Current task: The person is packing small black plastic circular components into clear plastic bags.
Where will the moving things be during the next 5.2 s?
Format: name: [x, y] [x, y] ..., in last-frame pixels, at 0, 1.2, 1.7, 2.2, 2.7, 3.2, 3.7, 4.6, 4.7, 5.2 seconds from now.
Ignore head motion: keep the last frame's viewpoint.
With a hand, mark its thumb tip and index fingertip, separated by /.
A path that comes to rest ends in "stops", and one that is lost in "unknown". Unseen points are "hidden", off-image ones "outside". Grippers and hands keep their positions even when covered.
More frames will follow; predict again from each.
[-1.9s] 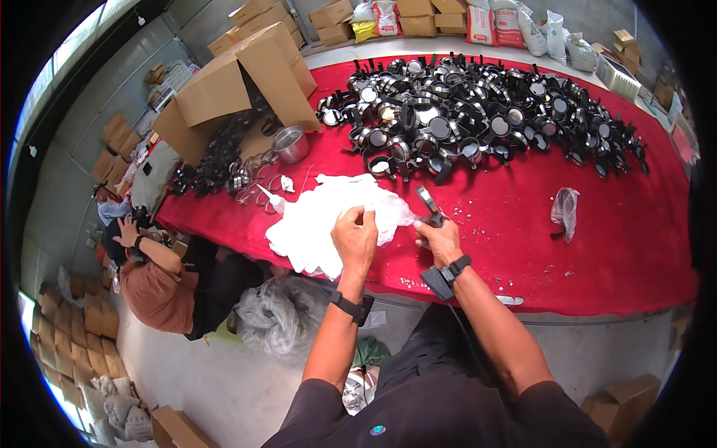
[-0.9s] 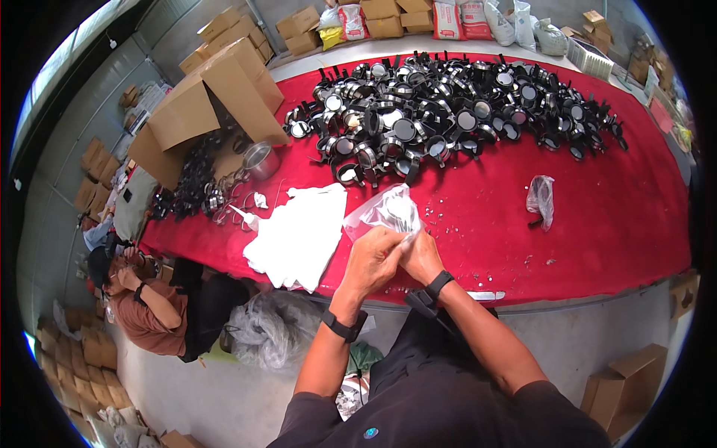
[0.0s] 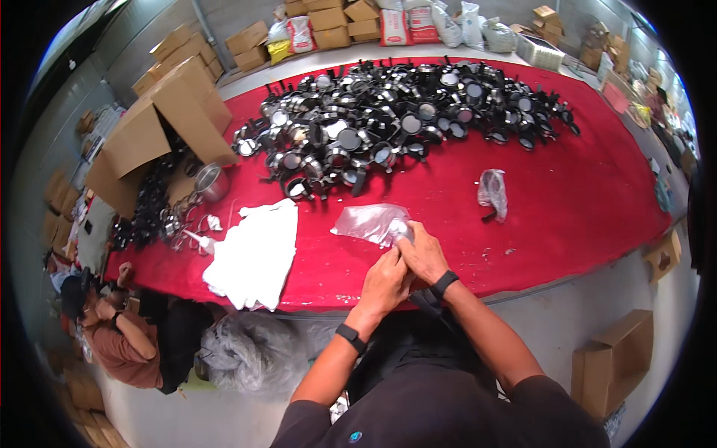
black round component with handle: [399, 231] [484, 182] [495, 179] stops
black round component with handle: [414, 150] [414, 150] [414, 150] [384, 152] [426, 216] [439, 229] [442, 228] [387, 229] [393, 225] [398, 257]
clear plastic bag: [398, 231] [484, 184] [495, 184] stops
clear plastic bag: [365, 222] [365, 222] [365, 222] [332, 255] [320, 251] [346, 245] [336, 253] [349, 241] [354, 243] [360, 246]
left hand: [412, 268]/[409, 256] [370, 282]/[361, 257] [371, 280]/[361, 259] [358, 271]/[353, 268] [337, 254]/[342, 256] [330, 247]/[341, 250] [347, 262]/[334, 254] [376, 267]/[370, 271] [376, 266]/[370, 271] [362, 251]/[358, 255]
right hand: [400, 238]/[412, 220] [490, 184]/[498, 158] [495, 168]/[507, 140] [382, 168]/[376, 156] [454, 198]/[456, 189] [472, 231]/[475, 215] [450, 249]/[461, 242] [377, 258]/[385, 247] [382, 255]/[389, 246] [419, 264]/[402, 255]

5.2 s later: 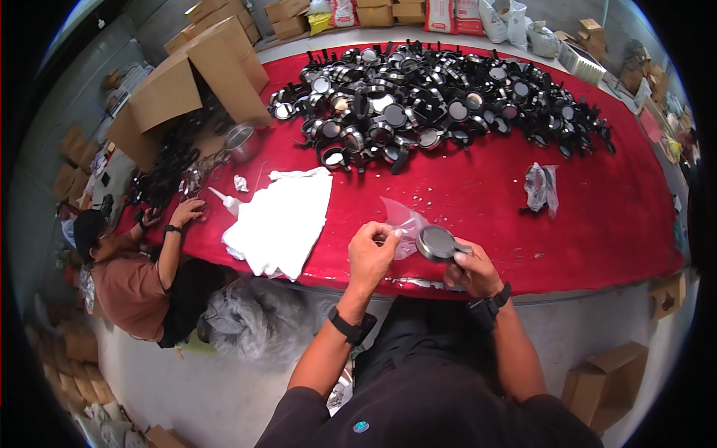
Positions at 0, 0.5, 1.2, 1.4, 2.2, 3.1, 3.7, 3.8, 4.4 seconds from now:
black round component with handle: [436, 243] [417, 247] [417, 219] [417, 221] [498, 205] [516, 193] [528, 185] stops
black round component with handle: [429, 139] [429, 139] [429, 139] [429, 139] [429, 139] [429, 139] [432, 150] [433, 153] [459, 233]
clear plastic bag: [403, 225] [420, 240] [420, 224] [420, 225] [495, 211] [516, 196] [528, 187] stops
left hand: [399, 231]/[393, 235] [411, 246]/[404, 249] [427, 253]/[413, 259] [431, 256]/[414, 258] [455, 266]/[461, 247] [411, 252]/[406, 243] [405, 251]/[403, 247] [406, 251]/[403, 246] [335, 215]/[313, 214]
right hand: [458, 253]/[440, 241] [434, 250]/[428, 226] [425, 253]/[444, 218] [426, 265]/[443, 221] [504, 202]/[508, 196] [508, 154]/[510, 132] [445, 164]/[448, 145] [445, 169]/[449, 147] [475, 237]/[477, 224]

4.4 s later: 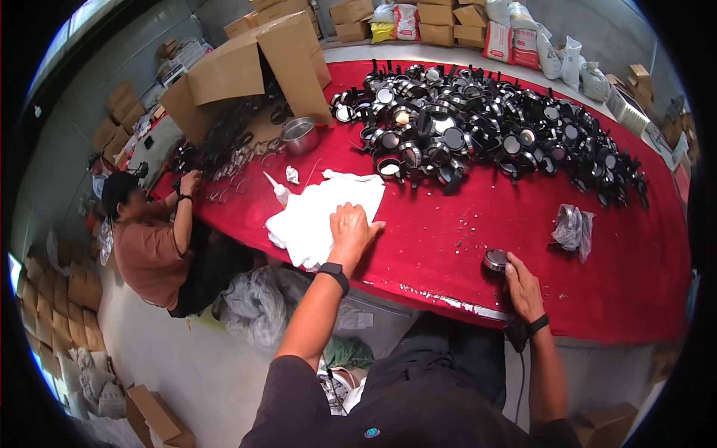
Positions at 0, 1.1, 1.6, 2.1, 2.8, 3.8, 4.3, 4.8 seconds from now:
black round component with handle: [495, 261] [506, 253] [466, 216] [476, 220] [509, 194] [514, 218] [530, 233] [480, 239]
clear plastic bag: hidden [337, 189] [437, 220] [440, 250] [457, 202] [455, 216] stops
left hand: [380, 223]/[359, 218] [346, 190]/[330, 194] [445, 243]/[430, 244] [442, 235]/[438, 237] [454, 214]/[445, 217] [436, 210]/[434, 214] [458, 215]/[454, 216] [455, 239]/[463, 222]
right hand: [508, 268]/[512, 255] [506, 279]/[504, 267] [451, 235]/[454, 222] [462, 238]/[469, 228] [489, 211]/[504, 204] [492, 233]/[513, 226] [546, 252]/[524, 232] [468, 264]/[498, 218]

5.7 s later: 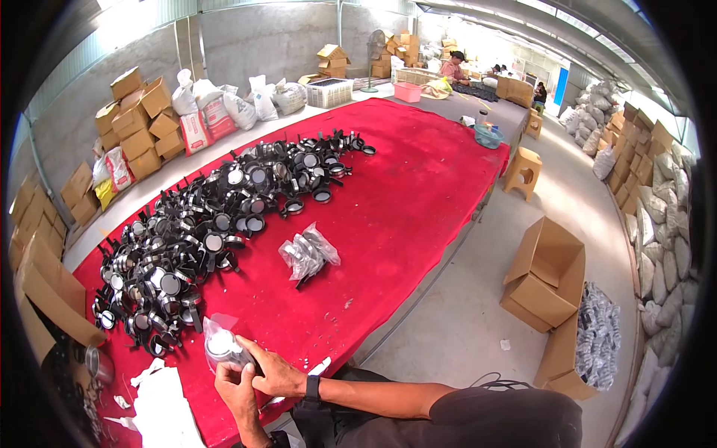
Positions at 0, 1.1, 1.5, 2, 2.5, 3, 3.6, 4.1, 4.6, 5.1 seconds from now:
black round component with handle: [222, 343] [269, 331] [282, 338] [277, 320] [277, 263] stops
black round component with handle: [226, 261] [226, 261] [226, 261] [226, 261] [226, 261] [226, 261] [204, 296] [270, 320] [277, 332] [257, 332]
clear plastic bag: [222, 343] [269, 339] [282, 344] [278, 329] [276, 268] [274, 266] stops
clear plastic bag: [217, 372] [217, 372] [196, 377] [195, 383] [194, 385] [189, 387] [188, 390] [188, 385] [197, 380] [218, 385]
left hand: [247, 363]/[241, 369] [281, 377]/[242, 346] [242, 389]/[211, 372] [228, 390]/[214, 386] [228, 392]/[217, 390] [229, 388]/[219, 387] [226, 393]/[222, 393] [226, 389]/[219, 388] [191, 396]/[186, 379] [208, 374]/[217, 375]
right hand: [252, 373]/[238, 334] [273, 335]/[282, 329] [291, 333]/[294, 325] [295, 314]/[294, 298] [290, 254]/[283, 235] [273, 254]/[267, 231] [207, 306]/[215, 310] [276, 325]/[278, 304] [285, 341]/[279, 315] [275, 365]/[256, 330]

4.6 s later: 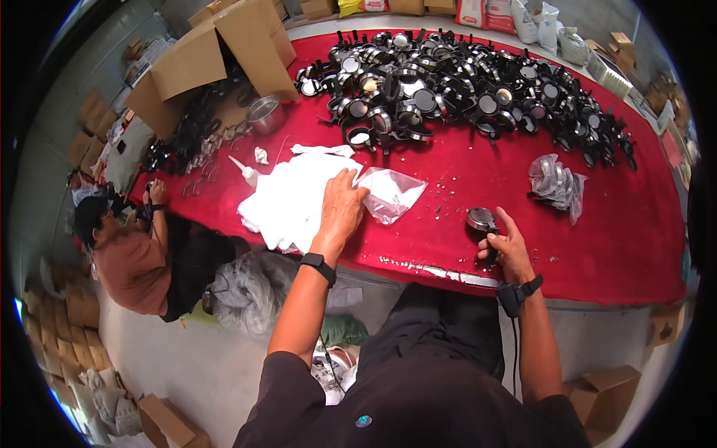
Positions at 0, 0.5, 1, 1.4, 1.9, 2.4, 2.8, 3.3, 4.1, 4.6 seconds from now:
black round component with handle: [481, 221] [481, 206] hidden hidden hidden [504, 208] [466, 229] [462, 217] [447, 193] [497, 155]
clear plastic bag: [391, 194] [438, 222] [442, 223] [444, 223] [452, 215] [455, 220] [461, 225] [470, 213] [457, 188] [504, 150]
left hand: [352, 200]/[365, 183] [410, 199]/[414, 206] [408, 215]/[410, 220] [409, 217]/[405, 223] [455, 239]/[446, 225] [438, 221]/[433, 221] [447, 227]/[444, 227] [456, 241]/[452, 239] [448, 210]/[441, 203] [498, 168]/[502, 167]
right hand: [490, 234]/[498, 210] [482, 248]/[480, 203] [463, 233]/[455, 235] [466, 231]/[464, 233] [452, 223]/[450, 234] [494, 226]/[490, 229] [479, 260]/[488, 274] [459, 250]/[465, 254] [491, 216]/[494, 216] [530, 165]/[534, 163]

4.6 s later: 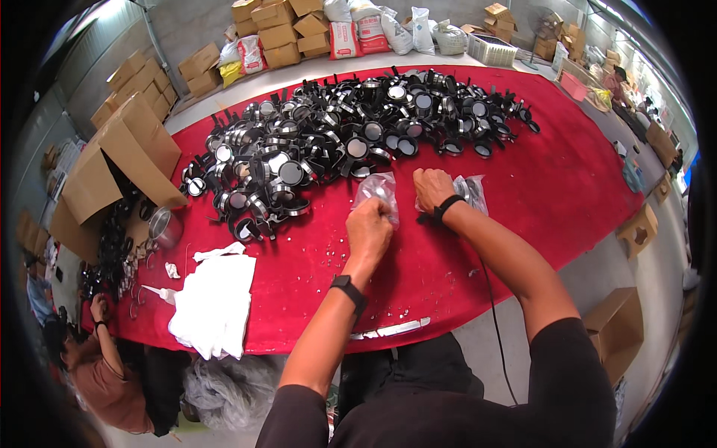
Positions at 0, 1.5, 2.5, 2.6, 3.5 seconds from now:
black round component with handle: [378, 198] [420, 191] hidden hidden hidden
black round component with handle: [361, 171] [361, 171] [361, 171] [361, 171] [338, 252]
clear plastic bag: [376, 196] [418, 190] hidden hidden hidden
left hand: [380, 213]/[385, 209] [428, 224]/[429, 203] [320, 328]/[312, 327] [321, 325]/[313, 325] [314, 325]/[305, 324]
right hand: [419, 188]/[423, 184] [459, 203]/[478, 185] [395, 193]/[397, 180] [390, 189]/[391, 176] [367, 247]/[360, 244]

